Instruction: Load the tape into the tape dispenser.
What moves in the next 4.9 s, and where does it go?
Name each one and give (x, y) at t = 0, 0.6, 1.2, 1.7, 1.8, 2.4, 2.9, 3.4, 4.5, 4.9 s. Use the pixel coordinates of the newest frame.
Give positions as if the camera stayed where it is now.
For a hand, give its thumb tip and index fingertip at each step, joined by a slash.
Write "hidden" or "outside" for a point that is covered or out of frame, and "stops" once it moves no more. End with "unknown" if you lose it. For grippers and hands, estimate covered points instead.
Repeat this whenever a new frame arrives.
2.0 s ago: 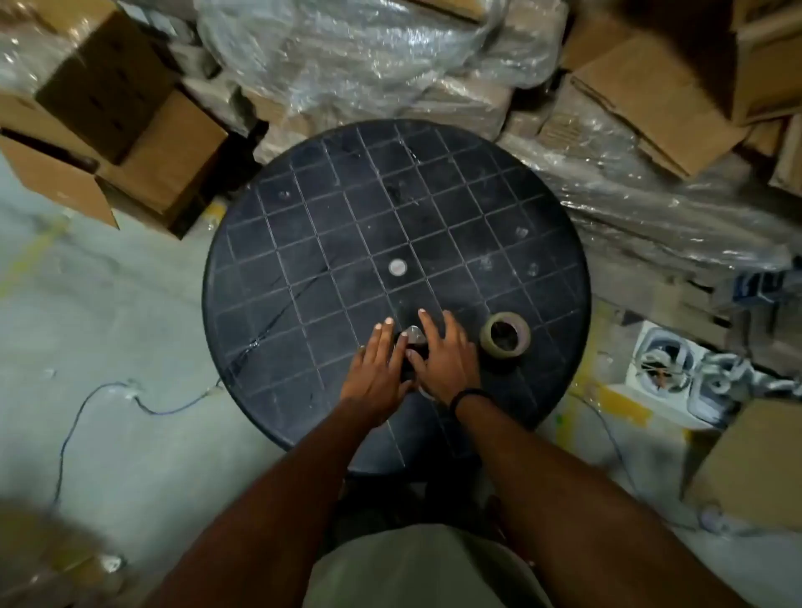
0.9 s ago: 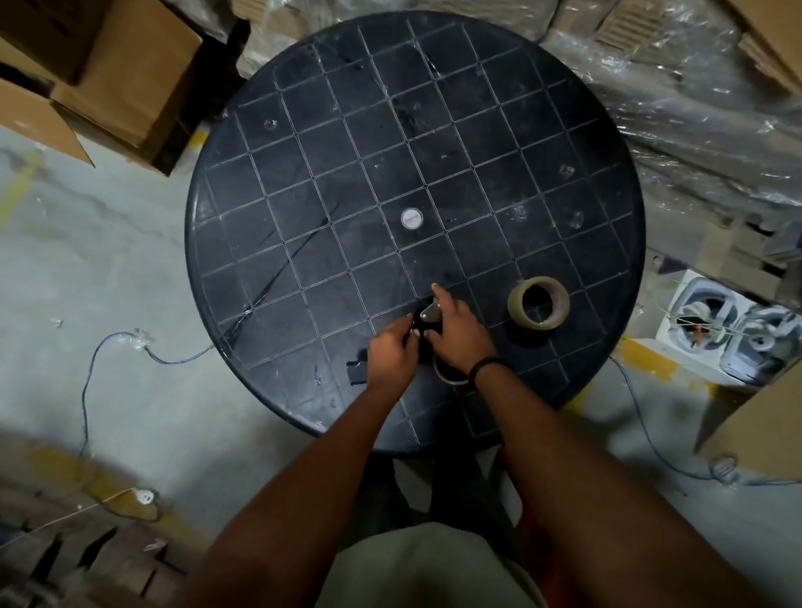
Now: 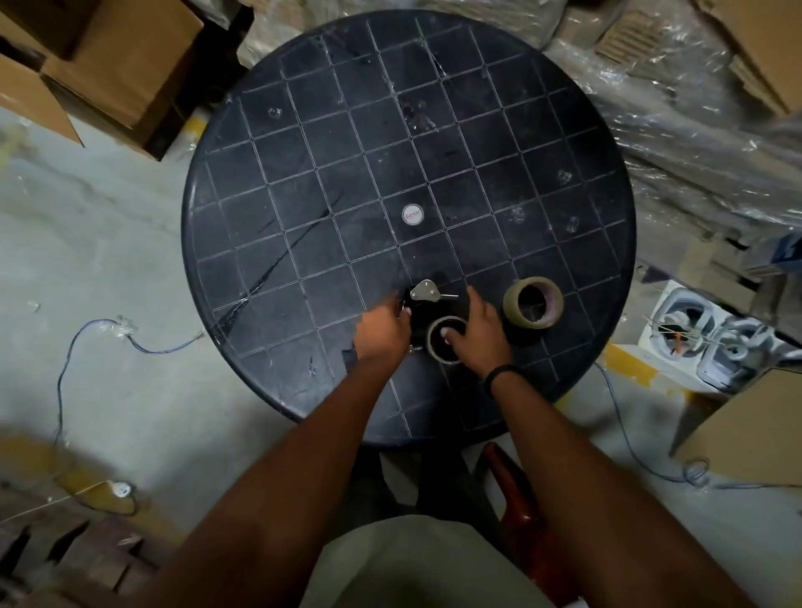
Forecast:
black handheld tape dispenser: (421, 326) (417, 322) (401, 333) (398, 334) (402, 329) (406, 337) stops
empty cardboard tape core: (447, 340) (442, 330) (423, 324) (432, 320) (431, 320) (427, 322) (425, 321) hidden (429, 313) (432, 315)
left hand: (408, 311)/(400, 294) (416, 352)/(418, 310) (427, 347)/(403, 297) (416, 351)/(426, 311) (417, 349)/(422, 306) (427, 351)/(403, 294) (418, 367)/(394, 292) (404, 339)/(396, 288) (412, 360)/(427, 308) (427, 351)/(419, 305)
right hand: (446, 334)/(470, 291) (426, 351)/(457, 295) (432, 338)/(424, 307) (438, 347)/(431, 305) (438, 342)/(433, 299) (418, 352)/(421, 296) (423, 332)/(407, 305) (427, 334)/(412, 307) (423, 348)/(419, 293) (420, 337)/(430, 295)

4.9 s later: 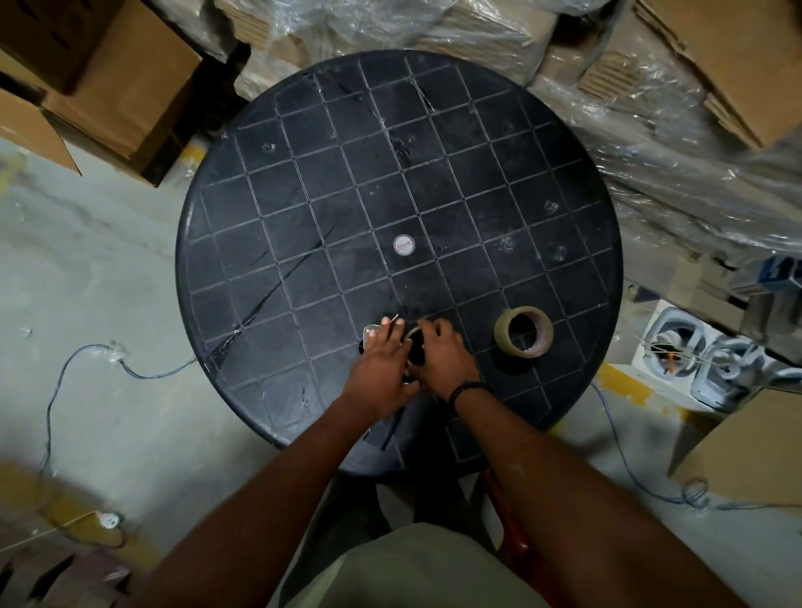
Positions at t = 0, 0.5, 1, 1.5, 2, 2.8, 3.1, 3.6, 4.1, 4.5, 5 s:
black handheld tape dispenser: (399, 366) (383, 366) (384, 363) (380, 368) (381, 371) (390, 355) (391, 359) (394, 362) stops
empty cardboard tape core: (422, 347) (421, 365) (425, 367) (416, 357) (410, 348) (434, 352) (429, 352) (421, 353) (425, 358) (422, 361) (426, 364)
left hand: (419, 382)/(411, 336) (401, 379)/(408, 349) (420, 366)/(424, 357) (420, 349)/(421, 322) (405, 355)/(413, 325) (430, 360)/(434, 324) (416, 408)/(402, 352) (412, 402)/(381, 324) (395, 375)/(384, 321) (398, 378)/(383, 323) (394, 391)/(394, 322)
right hand: (411, 368)/(421, 325) (426, 357)/(425, 354) (429, 372)/(430, 344) (425, 363)/(418, 332) (422, 351)/(417, 322) (437, 350)/(441, 333) (416, 392)/(407, 338) (419, 371)/(404, 331) (424, 379)/(406, 364) (434, 389)/(401, 369) (408, 389)/(405, 340)

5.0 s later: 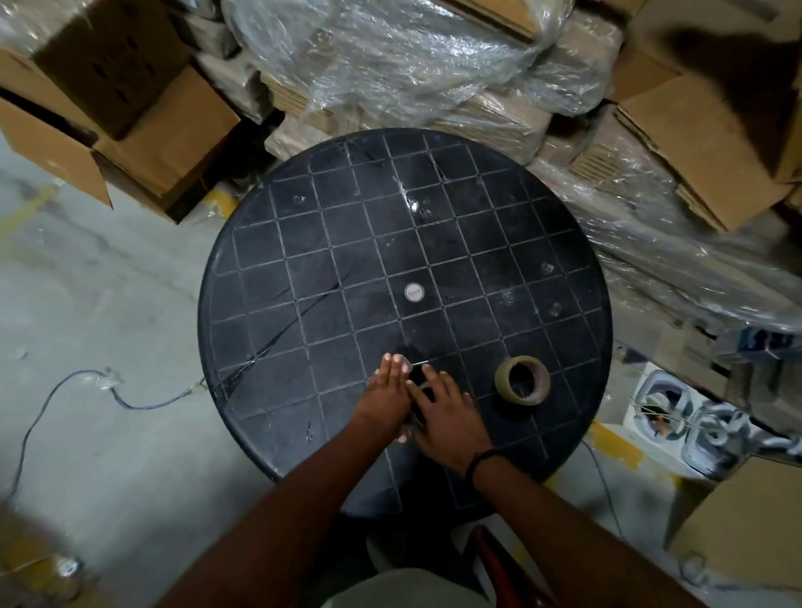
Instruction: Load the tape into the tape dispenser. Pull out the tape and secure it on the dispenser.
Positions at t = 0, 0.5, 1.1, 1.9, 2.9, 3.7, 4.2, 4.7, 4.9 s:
empty cardboard tape core: (432, 404) (433, 404) (465, 358) (447, 330) stops
roll of clear packing tape: (521, 381) (521, 381) (521, 381) (520, 379) (448, 408) (420, 400) stops
left hand: (399, 429)/(403, 362) (394, 435)/(401, 363) (395, 436)/(401, 361) (401, 430)/(404, 361) (425, 415)/(435, 426) (384, 400)/(365, 374) (379, 387)/(377, 389) (377, 390)/(378, 394) (369, 387)/(368, 394)
right hand: (414, 427)/(414, 380) (427, 430)/(418, 386) (453, 381)/(469, 331) (497, 396)/(516, 341) (430, 442)/(474, 383) (410, 434)/(425, 369) (411, 433)/(414, 369) (417, 420)/(393, 369) (414, 422)/(397, 374)

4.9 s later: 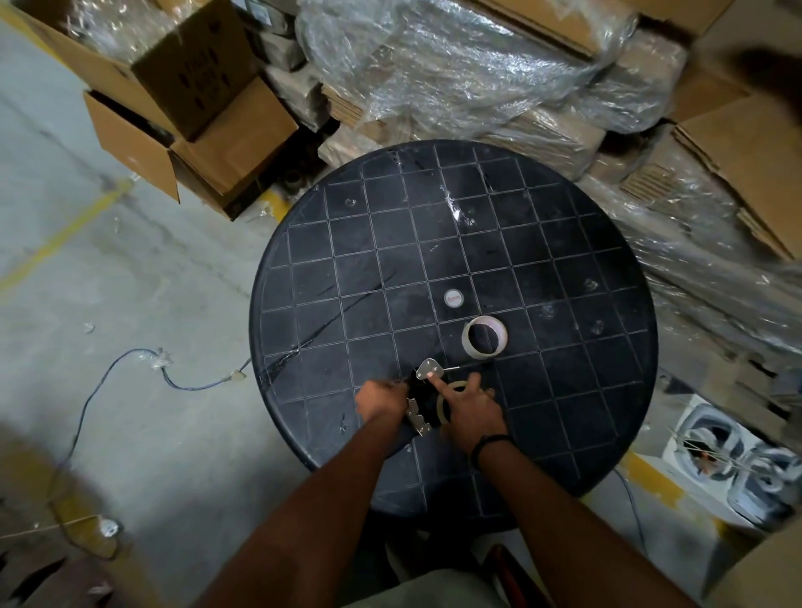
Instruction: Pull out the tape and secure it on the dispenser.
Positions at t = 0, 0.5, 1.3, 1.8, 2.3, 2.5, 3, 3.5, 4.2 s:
roll of clear packing tape: (457, 404) (458, 417) (456, 412) (463, 407) (471, 407) (470, 404) (462, 430) (467, 449) (457, 426)
left hand: (405, 385)/(402, 392) (412, 442)/(412, 397) (444, 389)/(439, 412) (440, 393)/(432, 398) (437, 390)/(434, 394) (444, 389)/(436, 398) (423, 394)/(418, 405) (424, 431)/(415, 416) (415, 405)/(410, 399)
right hand: (446, 423)/(434, 375) (436, 434)/(470, 380) (437, 432)/(463, 388) (447, 432)/(457, 388) (435, 438)/(479, 369) (457, 414)/(454, 374) (453, 434)/(448, 400) (475, 463)/(456, 419) (448, 464)/(449, 398)

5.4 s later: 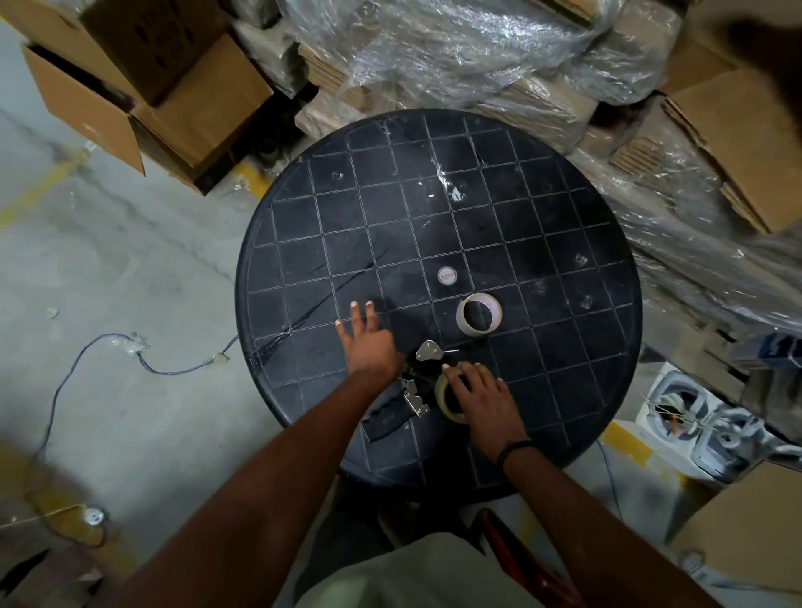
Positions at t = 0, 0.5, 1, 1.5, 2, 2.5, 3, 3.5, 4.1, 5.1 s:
black handheld tape dispenser: (419, 382) (419, 382) (419, 382) (419, 382) (416, 394) (419, 393) (412, 390) (408, 390) (406, 388) (401, 389)
left hand: (404, 356)/(388, 359) (401, 356)/(388, 363) (397, 360)/(385, 369) (391, 369)/(371, 372) (391, 363)/(365, 358) (401, 359)/(383, 348) (402, 347)/(385, 347) (407, 382)/(405, 357) (386, 400)/(388, 396) (371, 411)/(378, 349)
right hand: (473, 424)/(450, 367) (448, 423)/(462, 363) (461, 417)/(454, 363) (474, 408)/(444, 369) (462, 396)/(432, 377) (475, 407)/(487, 357) (392, 393)/(418, 342) (399, 391)/(412, 348) (399, 392)/(410, 344) (399, 378)/(409, 344)

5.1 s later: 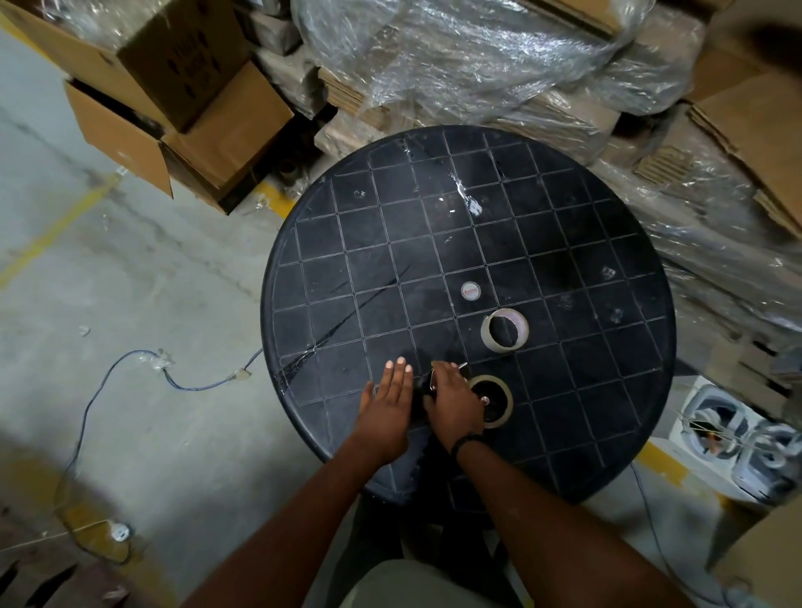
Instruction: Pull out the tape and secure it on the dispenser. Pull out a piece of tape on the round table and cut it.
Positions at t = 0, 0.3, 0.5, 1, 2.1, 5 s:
black handheld tape dispenser: (427, 407) (433, 410) (433, 410) (440, 407) (423, 406) (435, 562)
roll of clear packing tape: (487, 401) (487, 401) (487, 401) (479, 402) (442, 379) (429, 512)
left hand: (398, 431)/(404, 367) (417, 445)/(408, 384) (416, 460)/(406, 388) (383, 450)/(384, 393) (373, 458)/(381, 395) (370, 459)/(403, 401)
right hand: (426, 397)/(435, 362) (426, 441)/(449, 388) (420, 439)/(428, 385) (430, 421)/(427, 434) (400, 438)/(415, 442) outside

